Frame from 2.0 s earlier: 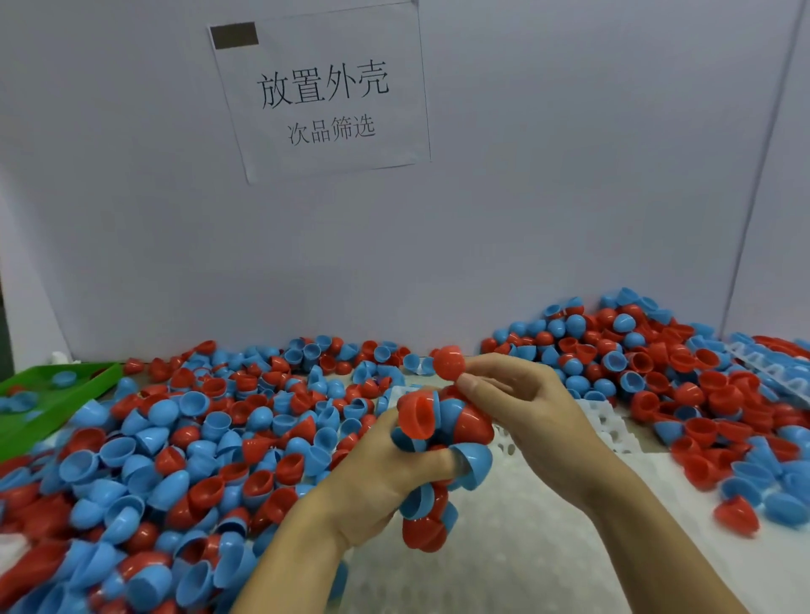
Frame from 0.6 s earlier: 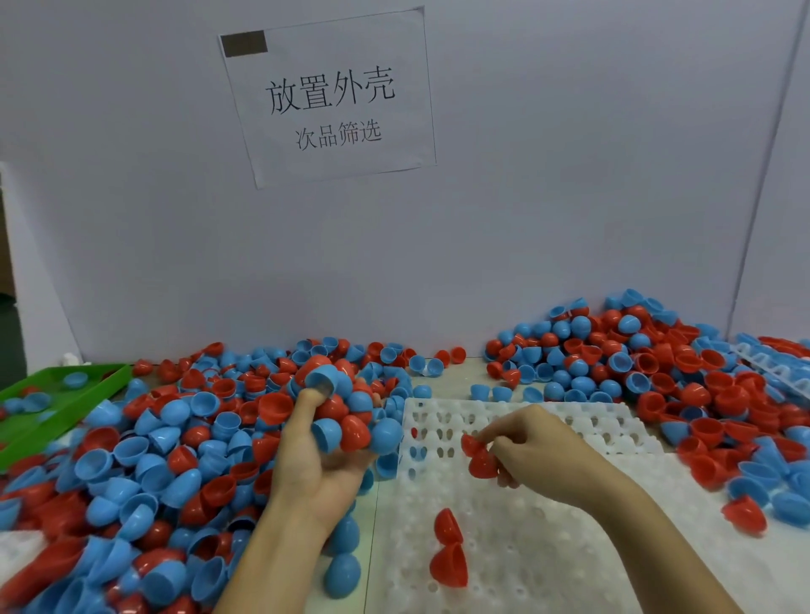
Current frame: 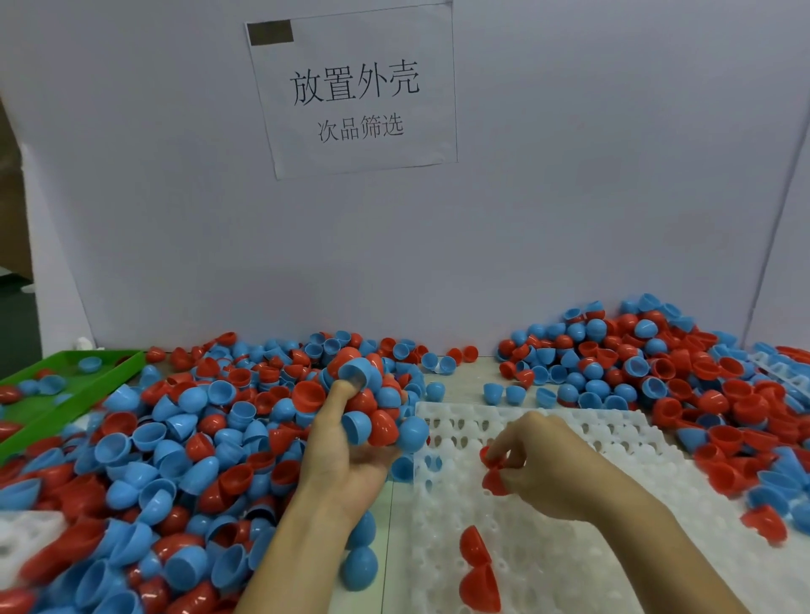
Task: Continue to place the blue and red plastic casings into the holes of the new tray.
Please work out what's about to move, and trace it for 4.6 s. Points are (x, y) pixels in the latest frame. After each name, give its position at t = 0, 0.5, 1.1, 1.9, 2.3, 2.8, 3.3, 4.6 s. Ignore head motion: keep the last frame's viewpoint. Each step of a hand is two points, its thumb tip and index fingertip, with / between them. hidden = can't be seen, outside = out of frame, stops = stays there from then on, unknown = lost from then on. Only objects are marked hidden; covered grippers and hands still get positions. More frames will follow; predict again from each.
bunch of red and blue casings: (367, 399) (365, 398) (362, 396) (354, 397) (371, 397) (380, 407) (384, 408) (371, 414)
red hinged casing: (492, 470) (483, 461) (456, 392) (432, 405) stops
blue hinged casing: (413, 432) (409, 431) (406, 427) (398, 423) (417, 426) (441, 421) (440, 408) (463, 390)
left hand: (370, 377)/(384, 375) (365, 375)/(378, 373) (359, 377)/(377, 370) (349, 374)/(367, 367) (368, 377)/(384, 367) (380, 377)/(388, 367) (385, 378)/(390, 371) (380, 378)/(382, 379)
right hand: (488, 472)/(475, 453) (485, 459)/(468, 441) (451, 389)/(449, 384) (450, 396)/(438, 380) (447, 422)/(437, 411) (432, 431)/(440, 386) (433, 416)/(438, 379) (468, 386)/(464, 376)

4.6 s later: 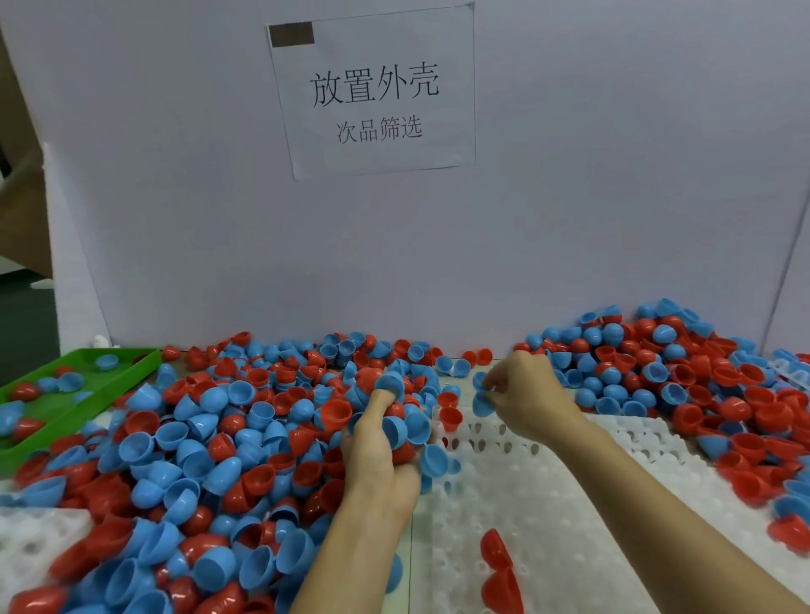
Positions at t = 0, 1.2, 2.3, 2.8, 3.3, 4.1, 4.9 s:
bunch of red and blue casings: (392, 418) (413, 408) (404, 408) (434, 411) (423, 413) (430, 414) (431, 418)
blue hinged casing: (482, 394) (475, 413) stops
blue hinged casing: (433, 461) (443, 446) (500, 415) stops
blue hinged casing: hidden hidden (411, 386) (469, 381) (507, 433) (674, 375) hidden
left hand: (401, 382)/(403, 382) (424, 389)/(420, 381) (420, 387)/(417, 380) (466, 390)/(467, 380) (449, 390)/(448, 384) (456, 396)/(455, 389) (457, 399)/(454, 395)
right hand: (487, 390)/(482, 380) (437, 434)/(454, 460) (486, 389)/(469, 371) (476, 373)/(469, 356) (509, 429)/(495, 423) (677, 373)/(680, 362) (463, 394)/(452, 384)

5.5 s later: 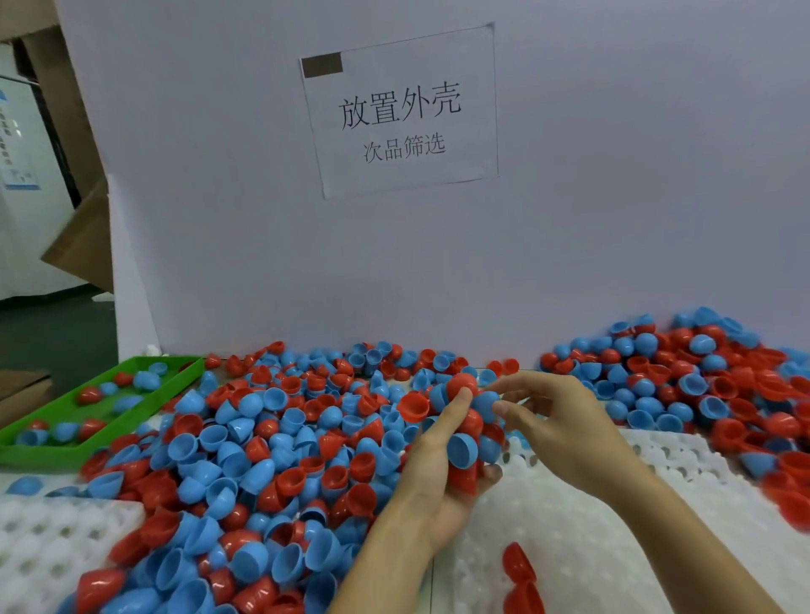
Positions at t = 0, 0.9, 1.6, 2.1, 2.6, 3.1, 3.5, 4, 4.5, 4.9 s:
bunch of red and blue casings: (463, 424) (449, 426) stops
blue hinged casing: (487, 406) (494, 423) (498, 426) (568, 400) (571, 423) (563, 438) (566, 443) (554, 401) (551, 426) (551, 426)
left hand: (482, 394)/(498, 399) (465, 405)/(477, 404) (459, 407)/(470, 404) (456, 406)/(466, 401) stops
right hand: (489, 401)/(483, 393) (492, 402)/(481, 409) (476, 415)/(470, 414) (576, 408)/(548, 395) (568, 426)/(552, 413) (558, 456)/(530, 426) (570, 448)/(543, 431) (562, 399)/(551, 389) (565, 419)/(538, 400) (535, 584)/(515, 551)

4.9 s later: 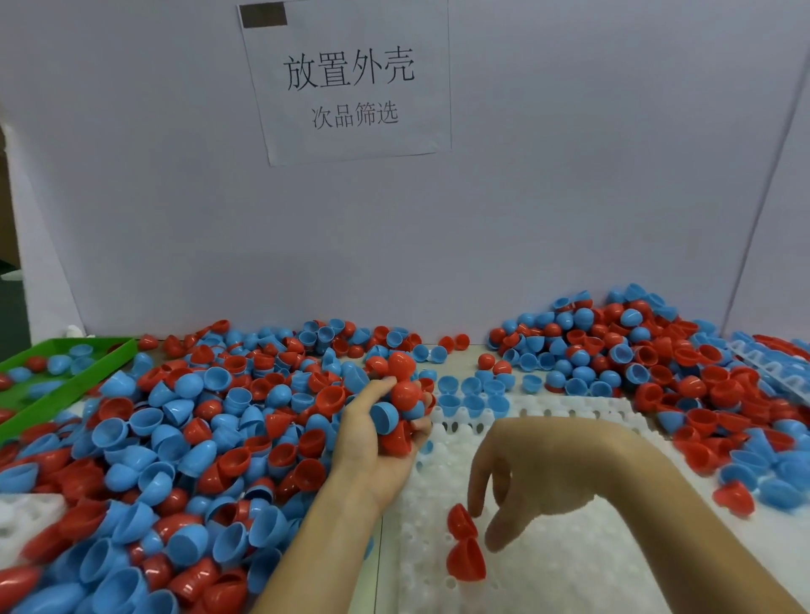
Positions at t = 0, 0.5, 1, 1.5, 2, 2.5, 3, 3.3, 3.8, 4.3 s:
bunch of red and blue casings: (395, 401) (398, 403) (401, 402) (403, 402) (412, 408) (410, 406) (405, 411) (408, 412) stops
red hinged casing: (464, 543) (507, 396) (520, 399) hidden hidden hidden hidden hidden (522, 398) (522, 398)
red hinged casing: (404, 380) (406, 382) (408, 382) (411, 380) (423, 386) (440, 363) (426, 395) (430, 392) (549, 398) (547, 399)
left hand: (407, 379)/(415, 374) (409, 380)/(419, 375) (408, 379)/(420, 376) (415, 378)/(427, 374) (426, 382)/(435, 377) (418, 374)/(423, 371) (417, 378)/(430, 378) (418, 380)/(424, 376) (421, 383)/(425, 378) (423, 387)/(428, 379)
right hand: (477, 539)/(460, 511) (501, 394)/(502, 397) (527, 393)/(521, 393) (455, 367)/(447, 360) (435, 379)/(421, 375) (444, 368)/(425, 357) (432, 375)/(424, 373) (429, 387)/(429, 360) (559, 394)/(538, 386) (559, 387)/(533, 370)

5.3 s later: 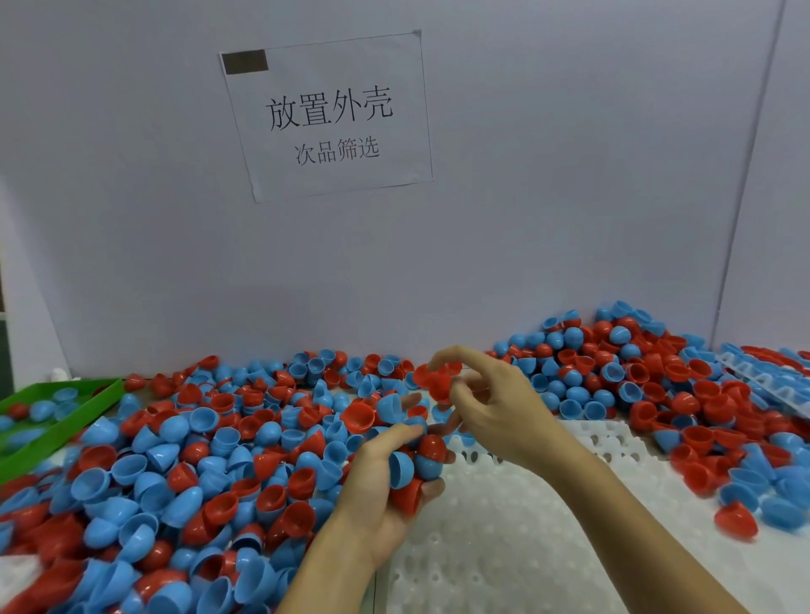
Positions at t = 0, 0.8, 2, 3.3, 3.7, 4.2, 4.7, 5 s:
bunch of red and blue casings: (413, 463) (414, 464) (425, 473) (428, 473) (422, 468) (399, 454) (405, 457) (405, 458)
red hinged casing: (437, 381) (542, 374) (563, 423) stops
red hinged casing: (358, 415) (361, 415) (373, 417) (428, 385) (456, 353) (417, 404) (592, 385) (589, 424)
blue hinged casing: (391, 409) (392, 409) (413, 409) hidden (435, 393) (393, 386) (403, 389) (405, 389)
left hand: (432, 426)/(437, 402) (433, 431)/(435, 408) (448, 435)/(464, 431) (449, 414)/(454, 413) (439, 412)/(442, 408) (400, 396)/(416, 398) (411, 402)/(418, 405) (410, 404)/(420, 406)
right hand: (453, 379)/(425, 376) (540, 372)/(530, 360) (415, 396)/(397, 379) (433, 382)/(425, 378) (458, 356)/(454, 354) (422, 400)/(411, 385) (599, 387)/(585, 376) (601, 425)/(581, 413)

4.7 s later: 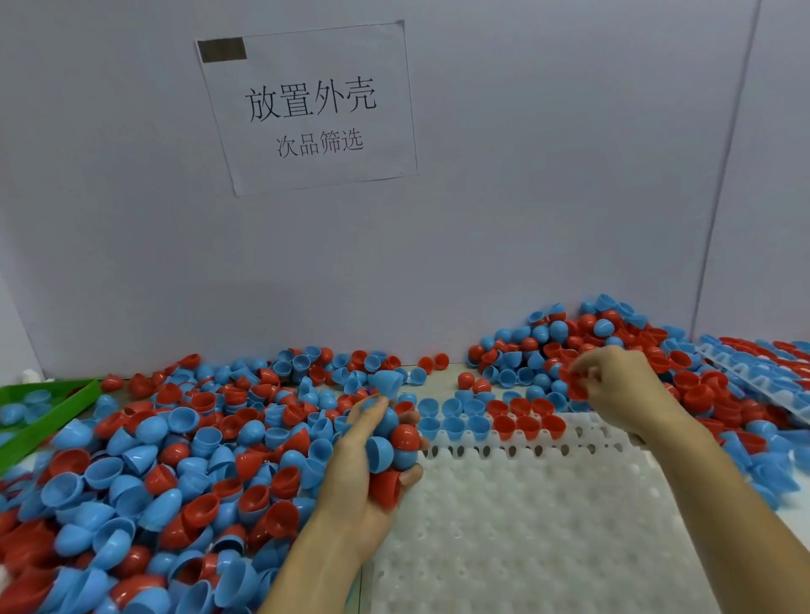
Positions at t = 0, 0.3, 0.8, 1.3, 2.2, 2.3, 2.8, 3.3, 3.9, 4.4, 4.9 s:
bunch of red and blue casings: (391, 453) (391, 455) (392, 455) (407, 465) (398, 459) (397, 460) (398, 459) (395, 458) (381, 469) (397, 465) (376, 448)
red hinged casing: (576, 379) (574, 417) stops
blue hinged casing: (387, 385) (389, 385) (390, 385) (416, 403) (421, 418) (421, 412) (603, 414) (596, 412) stops
blue hinged casing: hidden hidden (378, 453) (395, 463) (386, 456) (386, 456) (386, 456) (383, 455) (376, 431) (405, 414) (369, 404)
left hand: (397, 398)/(404, 401) (396, 400)/(406, 402) (397, 400)/(412, 406) (421, 408)/(429, 414) (398, 400)/(408, 401) (401, 400)/(410, 400) (408, 407)/(421, 406) (403, 404)/(420, 404) (376, 392)/(398, 393) (397, 391)/(427, 406) (363, 387)/(390, 392)
right hand: (583, 381)/(569, 369) (586, 417)/(566, 406) (564, 383)/(545, 365) (428, 385)/(410, 384) (420, 411)/(397, 399) (424, 406)/(405, 396) (612, 413)/(595, 396) (610, 418)/(588, 397) (363, 444)/(353, 409) (411, 384)/(393, 392) (382, 383)/(389, 373)

